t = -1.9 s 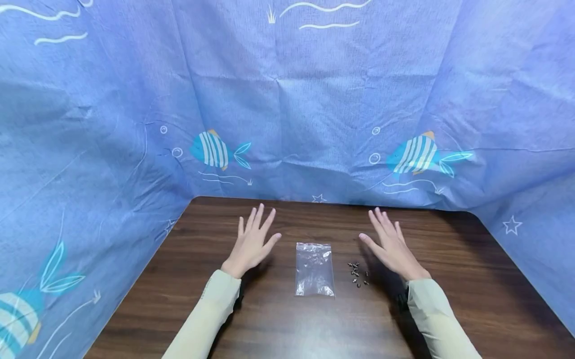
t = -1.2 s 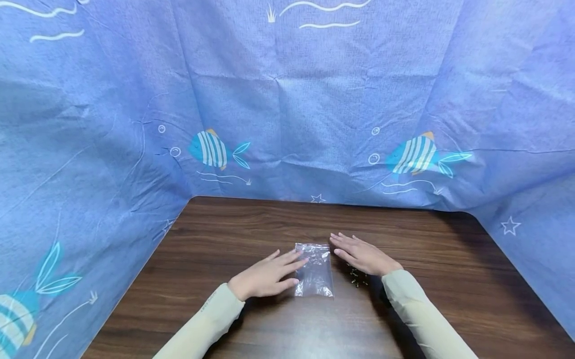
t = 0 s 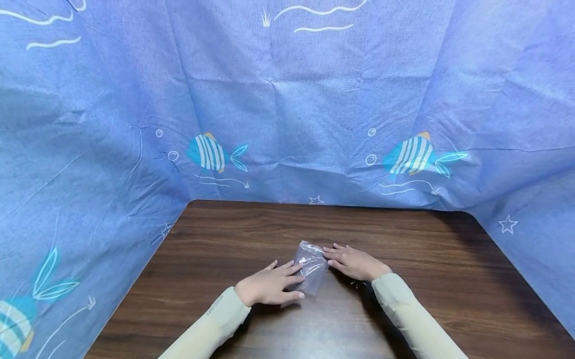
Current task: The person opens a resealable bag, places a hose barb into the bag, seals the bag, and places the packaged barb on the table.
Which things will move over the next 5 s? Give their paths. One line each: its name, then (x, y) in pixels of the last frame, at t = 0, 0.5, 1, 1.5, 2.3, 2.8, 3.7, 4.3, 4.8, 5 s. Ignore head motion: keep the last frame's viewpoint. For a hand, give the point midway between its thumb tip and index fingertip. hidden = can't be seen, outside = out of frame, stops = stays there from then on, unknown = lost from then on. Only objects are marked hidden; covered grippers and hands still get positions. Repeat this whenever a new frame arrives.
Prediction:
clear resealable plastic bag: (308, 268) (306, 265) (305, 261) (301, 259) stops
left hand: (305, 289) (300, 280) (296, 272) (288, 266) (290, 259) (306, 257) (319, 263) stops
right hand: (327, 259) (329, 263) (330, 269) (327, 275) (324, 276) (330, 259) (327, 257) (325, 257) stops

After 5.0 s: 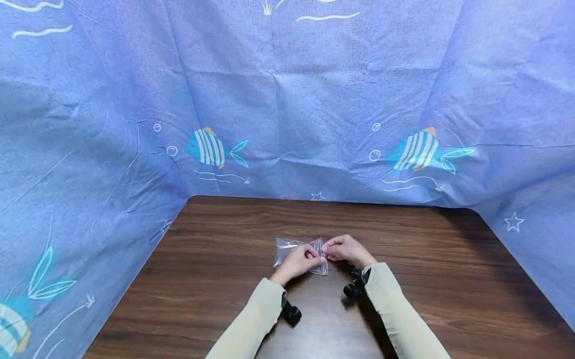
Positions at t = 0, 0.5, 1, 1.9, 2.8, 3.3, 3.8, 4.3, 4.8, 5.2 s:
left hand: (321, 262) (320, 262) (319, 263) (316, 262) (316, 260) (312, 258) (305, 257) (300, 256) stops

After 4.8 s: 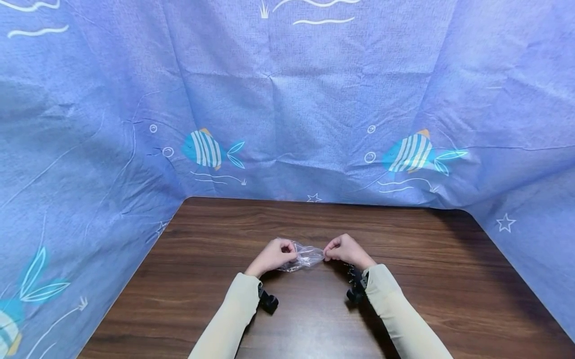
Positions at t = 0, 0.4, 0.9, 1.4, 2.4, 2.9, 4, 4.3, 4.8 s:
left hand: (293, 259) (296, 258) (307, 251) (313, 257) stops
right hand: (326, 257) (325, 257) (323, 256) (323, 258) (348, 262) (354, 266) (353, 267) (352, 267) (348, 259)

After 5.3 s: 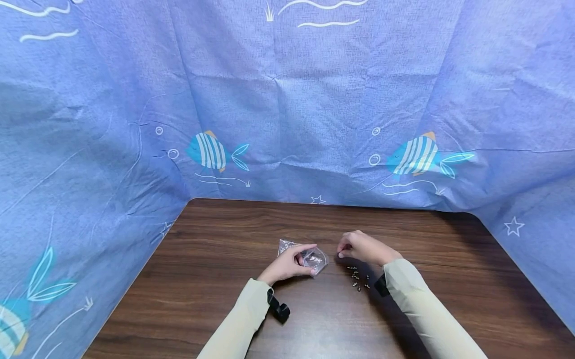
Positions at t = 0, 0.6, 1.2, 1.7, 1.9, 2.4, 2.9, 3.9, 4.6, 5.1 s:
small metal hose barb: (340, 256) (327, 255) (321, 256) hidden hidden hidden hidden hidden hidden hidden
right hand: (340, 257) (328, 257) (322, 259) (328, 259) (333, 260) (346, 261) (352, 267) (356, 269) (357, 268) (353, 264)

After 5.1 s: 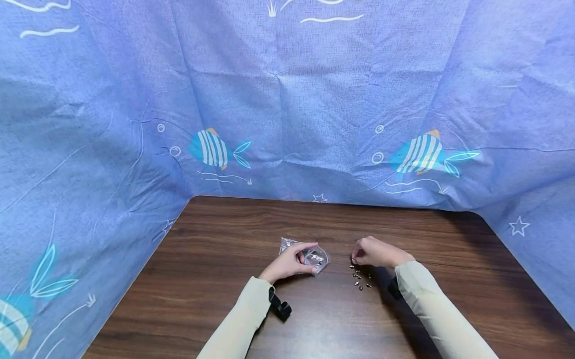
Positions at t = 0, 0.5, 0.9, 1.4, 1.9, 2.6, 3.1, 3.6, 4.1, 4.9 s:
small metal hose barb: (353, 262) (344, 256) (337, 252) (329, 252) (324, 251) hidden hidden hidden hidden hidden
right hand: (356, 263) (347, 257) (339, 255) (332, 255) (326, 255) (332, 258) (349, 261) (353, 267) stops

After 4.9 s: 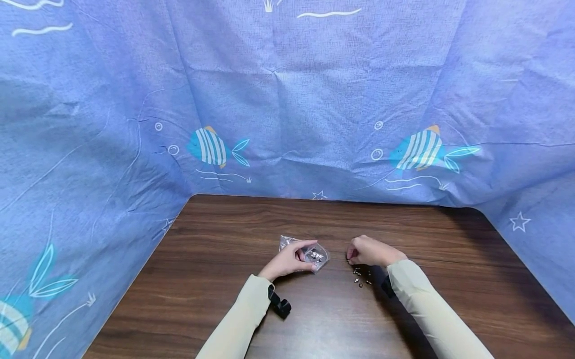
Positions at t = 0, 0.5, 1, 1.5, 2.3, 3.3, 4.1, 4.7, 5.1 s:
small metal hose barb: (350, 262) (349, 262) (343, 257) (337, 252) (324, 250) hidden hidden hidden hidden
right hand: (352, 264) (352, 263) (346, 259) (339, 256) (326, 255) (340, 259) (356, 268) stops

